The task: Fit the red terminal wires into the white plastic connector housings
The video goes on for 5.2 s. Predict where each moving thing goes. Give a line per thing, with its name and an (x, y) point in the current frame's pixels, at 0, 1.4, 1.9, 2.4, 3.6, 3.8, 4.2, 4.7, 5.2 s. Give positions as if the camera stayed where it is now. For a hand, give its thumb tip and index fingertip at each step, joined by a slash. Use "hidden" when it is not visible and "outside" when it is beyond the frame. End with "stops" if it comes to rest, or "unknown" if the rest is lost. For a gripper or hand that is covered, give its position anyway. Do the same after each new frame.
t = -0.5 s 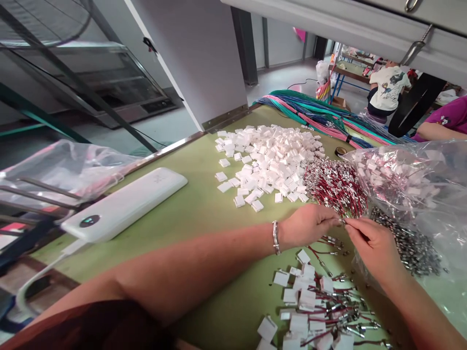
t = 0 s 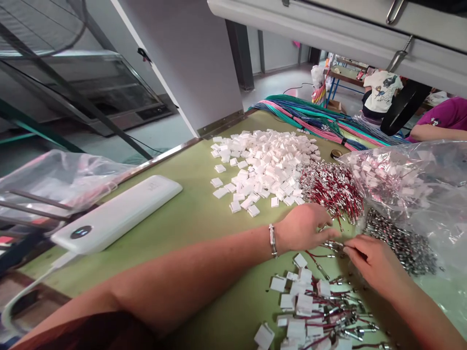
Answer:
red terminal wire: hidden (321, 204) (341, 216) hidden hidden hidden hidden hidden hidden
red terminal wire: hidden hidden hidden (332, 213) (339, 229) (341, 241) hidden hidden hidden
red terminal wire: hidden hidden hidden hidden hidden hidden hidden (338, 230) (360, 247)
left hand: (250, 234)/(239, 232) (235, 204)/(232, 209) (244, 219)/(253, 213) (244, 215)/(242, 224) (248, 229)/(241, 240) (241, 239)/(241, 245) (244, 240)/(235, 238) (245, 230)/(237, 234) (245, 238)/(259, 230)
right hand: (260, 249)/(256, 257) (268, 204)/(263, 202) (259, 216)/(256, 233) (281, 241)/(283, 246) (263, 234)/(258, 237) (258, 245)/(258, 253) (264, 226)/(261, 229) (280, 215)/(281, 225) (259, 233)/(256, 245)

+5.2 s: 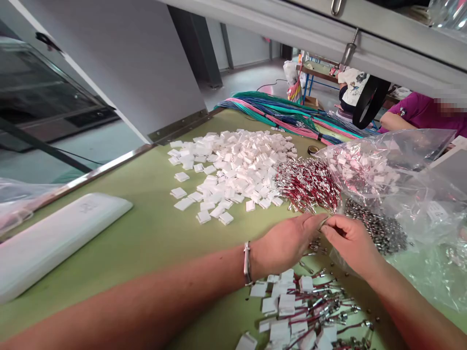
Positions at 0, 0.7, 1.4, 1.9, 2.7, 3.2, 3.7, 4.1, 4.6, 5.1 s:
white connector housing: hidden hidden hidden hidden hidden hidden hidden (270, 191) (283, 209) (288, 216)
red terminal wire: hidden (304, 204) (302, 219) (285, 214) hidden hidden hidden hidden hidden hidden
red terminal wire: hidden hidden hidden (284, 173) (295, 201) (291, 205) hidden hidden hidden hidden
red terminal wire: hidden hidden hidden hidden hidden hidden (299, 207) (298, 208) (290, 214) (293, 215)
left hand: (223, 233)/(237, 223) (224, 214)/(222, 221) (219, 227)/(225, 234) (212, 188)/(214, 197) (208, 242)/(210, 251) (192, 209)/(195, 211) (176, 212)/(181, 215) (185, 210)/(187, 212) (203, 221)/(204, 222) (209, 239)/(207, 234)
right hand: (236, 226)/(234, 238) (264, 219)/(262, 222) (233, 232)/(232, 241) (216, 240)/(215, 235) (227, 235)/(209, 229) (220, 231)/(214, 234) (225, 227)/(218, 229) (225, 228)/(221, 232) (217, 238)/(213, 246) (216, 240)/(221, 256)

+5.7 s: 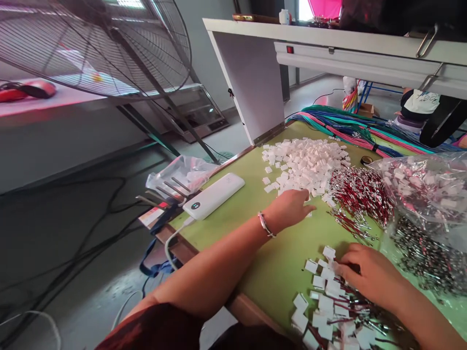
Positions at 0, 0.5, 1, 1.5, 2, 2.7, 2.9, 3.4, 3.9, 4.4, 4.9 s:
white connector housing: (329, 253) (339, 245) (339, 245) (339, 245) hidden hidden hidden hidden hidden hidden hidden
white connector housing: hidden (315, 206) (326, 211) (341, 220) (339, 230) (344, 249) (344, 249) (344, 249) (344, 249) (344, 249) hidden
white connector housing: hidden hidden hidden hidden hidden hidden hidden (326, 209) (334, 224) (340, 231) (328, 241)
red terminal wire: (340, 262) (350, 260) (350, 260) hidden hidden hidden hidden hidden hidden hidden hidden
red terminal wire: hidden (348, 222) (346, 217) (350, 227) (345, 234) hidden hidden hidden hidden hidden hidden
red terminal wire: hidden hidden hidden hidden hidden (358, 229) (362, 233) (349, 229) (346, 232) (350, 235) (335, 243)
left hand: (227, 206)/(219, 203) (228, 210)/(230, 215) (245, 208)/(246, 211) (251, 219)/(251, 218) (261, 235)/(255, 234) (221, 204)/(220, 203) (223, 202)/(222, 204) (235, 211)/(236, 212) (251, 220)/(249, 220) (257, 229)/(248, 228) (256, 247)/(249, 245)
right hand: (252, 263)/(257, 276) (263, 229)/(263, 233) (272, 225)/(269, 228) (265, 231)/(263, 234) (262, 238)/(261, 247) (265, 231)/(268, 235) (266, 230)/(265, 236) (265, 231)/(263, 236) (261, 236)/(261, 245) (266, 235)/(266, 247) (260, 247)/(261, 258)

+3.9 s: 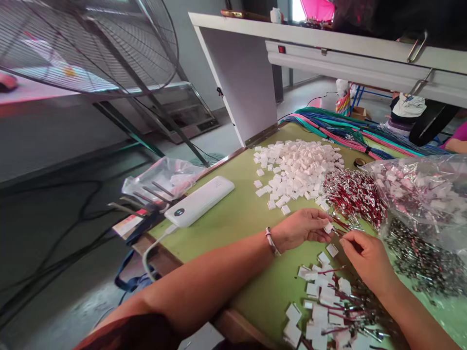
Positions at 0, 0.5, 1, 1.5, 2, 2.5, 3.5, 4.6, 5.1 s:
white connector housing: (328, 227) (335, 235) (322, 246) (322, 244) (332, 252) (332, 252) (332, 252) (332, 252) hidden
white connector housing: hidden hidden hidden hidden hidden (306, 209) (331, 234) (348, 259) (351, 267)
red terminal wire: (339, 234) (343, 237) (329, 246) (330, 246) hidden hidden hidden hidden hidden
red terminal wire: hidden hidden hidden hidden (331, 223) (337, 219) (341, 237) (345, 259) (345, 264)
left hand: (246, 224)/(244, 224) (252, 233)/(242, 233) (251, 252)/(244, 251) (255, 250)/(245, 250) (204, 209)/(200, 207) (230, 214)/(232, 216) (247, 226)/(238, 232) (250, 240)/(244, 242) (250, 246)/(244, 248)
right hand: (256, 240)/(256, 249) (261, 239)/(262, 251) (255, 252)/(256, 263) (254, 250)/(253, 261) (259, 233)/(257, 235) (266, 231)/(264, 234) (260, 237)/(260, 245) (252, 246)/(254, 259) (252, 248)/(256, 262)

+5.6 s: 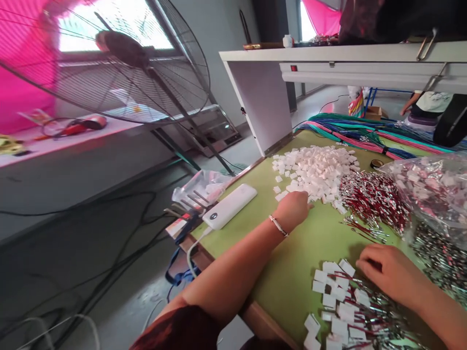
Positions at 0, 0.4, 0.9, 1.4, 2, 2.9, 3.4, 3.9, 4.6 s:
white connector housing: hidden (333, 217) (361, 237) (371, 245) (364, 243) (366, 279) stops
white connector housing: hidden hidden hidden hidden hidden hidden hidden (354, 228) (372, 242)
red terminal wire: hidden (387, 244) (368, 251) (373, 256) (363, 250) hidden hidden hidden hidden
red terminal wire: hidden hidden hidden hidden hidden (367, 232) (365, 232) (389, 252) (375, 256)
left hand: (223, 205)/(217, 206) (223, 209)/(225, 211) (260, 225)/(260, 225) (264, 234)/(260, 231) (271, 238)/(264, 238) (235, 213)/(235, 213) (235, 213)/(230, 211) (247, 214)/(241, 218) (259, 227)/(259, 225)
right hand: (272, 258)/(277, 270) (282, 239)/(281, 243) (273, 245)/(272, 254) (275, 246)/(272, 253) (271, 247)/(268, 256) (276, 234)/(275, 238) (277, 239)/(276, 243) (276, 243)/(278, 253) (273, 248)/(274, 258)

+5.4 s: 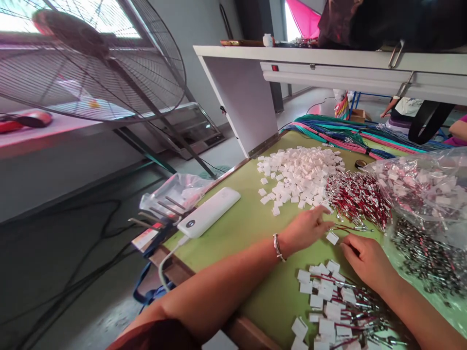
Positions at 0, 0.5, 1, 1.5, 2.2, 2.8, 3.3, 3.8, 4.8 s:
white connector housing: (332, 237) (324, 253) (324, 253) (324, 253) (324, 253) (324, 253) hidden hidden hidden
white connector housing: hidden hidden (325, 219) (331, 228) (335, 236) (335, 244) (339, 246) (337, 256) (326, 247)
red terminal wire: (343, 244) (339, 264) hidden hidden hidden hidden hidden hidden hidden
red terminal wire: hidden (344, 231) (341, 229) (347, 234) (346, 238) (346, 246) (349, 246) (344, 257) hidden
red terminal wire: hidden hidden hidden hidden hidden (356, 236) (356, 236) (356, 236) (343, 232)
left hand: (243, 224)/(241, 219) (213, 208)/(217, 201) (241, 221)/(238, 217) (245, 223)/(240, 220) (248, 229)/(247, 227) (253, 239)/(246, 236) (253, 242)/(245, 237) (254, 252)/(250, 253) (228, 219)/(235, 218)
right hand: (256, 246)/(257, 257) (262, 231)/(261, 235) (260, 238)/(258, 241) (261, 235)/(261, 244) (261, 238)/(261, 246) (264, 241)/(264, 254) (264, 241)/(264, 253) (256, 252)/(258, 264) (261, 231)/(261, 234)

